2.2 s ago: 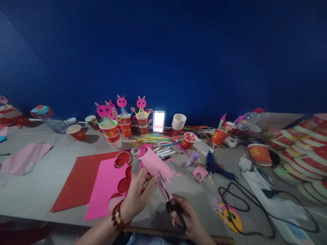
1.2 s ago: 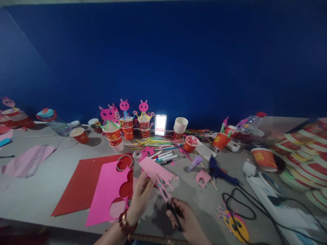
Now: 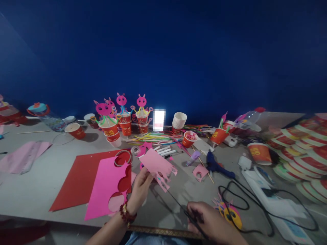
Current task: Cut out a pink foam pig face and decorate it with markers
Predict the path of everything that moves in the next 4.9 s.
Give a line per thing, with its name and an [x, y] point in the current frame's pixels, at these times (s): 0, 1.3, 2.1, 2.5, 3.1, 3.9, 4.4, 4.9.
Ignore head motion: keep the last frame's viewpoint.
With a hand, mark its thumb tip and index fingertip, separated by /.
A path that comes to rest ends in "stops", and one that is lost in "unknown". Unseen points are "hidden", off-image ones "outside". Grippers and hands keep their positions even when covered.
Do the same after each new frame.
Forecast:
black-handled scissors: [184, 209] [173, 197] [170, 196] stops
right hand: [190, 227]/[196, 223] [175, 205]/[176, 211] [170, 201]/[171, 206] [170, 199]/[170, 203] [170, 200]/[172, 207] [170, 203]/[175, 209] stops

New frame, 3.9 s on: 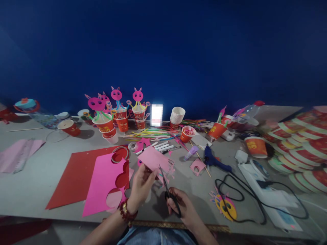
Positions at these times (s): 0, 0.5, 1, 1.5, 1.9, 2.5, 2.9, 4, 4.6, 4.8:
light pink foam sheet with ragged edge: [156, 161] [157, 162] [158, 162] [157, 162] [157, 163] [157, 164] [158, 165] [160, 167] stops
left hand: [157, 170]/[156, 165] [158, 171]/[156, 166] [157, 171]/[156, 165] [157, 170]/[156, 166] [154, 170]/[155, 168] [153, 171]/[153, 166] [153, 170]/[152, 163] [152, 170]/[151, 160] stops
right hand: [167, 198]/[172, 203] [167, 199]/[174, 203] [167, 200]/[173, 203] [167, 200]/[173, 203] [167, 202]/[172, 204] [166, 203]/[172, 205] [166, 203]/[172, 205] [164, 204]/[172, 204] stops

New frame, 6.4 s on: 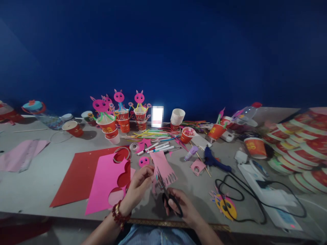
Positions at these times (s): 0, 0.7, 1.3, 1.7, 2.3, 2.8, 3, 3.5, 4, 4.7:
black-handled scissors: [166, 191] [162, 188] [162, 186] [166, 177] [166, 166] [176, 167] [177, 169] [166, 186] stops
small pink foam cutout: hidden hidden [151, 180] [147, 174] [158, 181] [160, 177] [160, 176] [158, 170] stops
left hand: [154, 175]/[153, 181] [151, 178]/[147, 183] [151, 178]/[146, 182] [145, 173]/[142, 179] [157, 183]/[152, 188] [157, 174]/[157, 175] [161, 175]/[158, 179] [158, 170]/[159, 174] stops
right hand: [168, 200]/[167, 201] [163, 198]/[166, 198] [159, 193]/[167, 194] [174, 181]/[161, 190] [158, 181]/[160, 175] [162, 174]/[167, 171] [161, 175]/[166, 173] [165, 197]/[165, 196] [162, 196]/[165, 195] [161, 197]/[168, 196]

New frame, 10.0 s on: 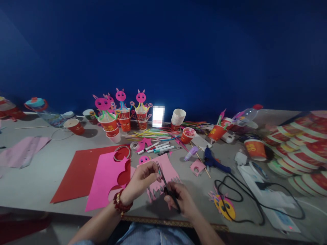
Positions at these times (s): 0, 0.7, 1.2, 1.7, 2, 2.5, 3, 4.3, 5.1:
black-handled scissors: [167, 186] [167, 187] [167, 186] [167, 186] [167, 186] [167, 185] hidden [187, 179] [187, 179]
small pink foam cutout: [159, 174] [160, 176] [160, 175] [160, 175] [160, 175] [161, 175] [152, 167] [153, 173] [152, 173]
left hand: [162, 173]/[158, 177] [161, 175]/[159, 179] [160, 175]/[158, 178] [161, 175]/[158, 178] [161, 175]/[158, 178] [161, 173]/[158, 176] [151, 168]/[152, 170] [154, 172]/[151, 173] [154, 173]/[151, 174]

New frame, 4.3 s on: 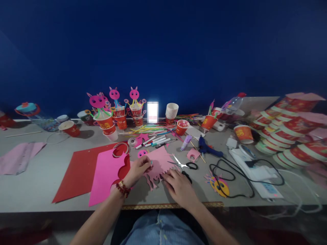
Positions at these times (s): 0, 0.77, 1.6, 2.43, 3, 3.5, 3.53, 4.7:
black-handled scissors: [184, 166] [184, 166] [184, 166] [183, 168] [188, 168] [170, 174] stops
small pink foam cutout: [152, 164] [151, 164] hidden [162, 164] [163, 161] stops
left hand: [153, 163]/[150, 164] [152, 163]/[150, 165] [153, 164]/[155, 164] [162, 162]/[161, 166] [162, 158]/[162, 163] [162, 157]/[160, 162] stops
right hand: [168, 182]/[162, 177] [167, 195]/[164, 194] [169, 173]/[166, 173] [191, 177]/[191, 167] [193, 173]/[192, 173] [175, 181]/[173, 182] [175, 181]/[173, 183] [176, 180]/[176, 182]

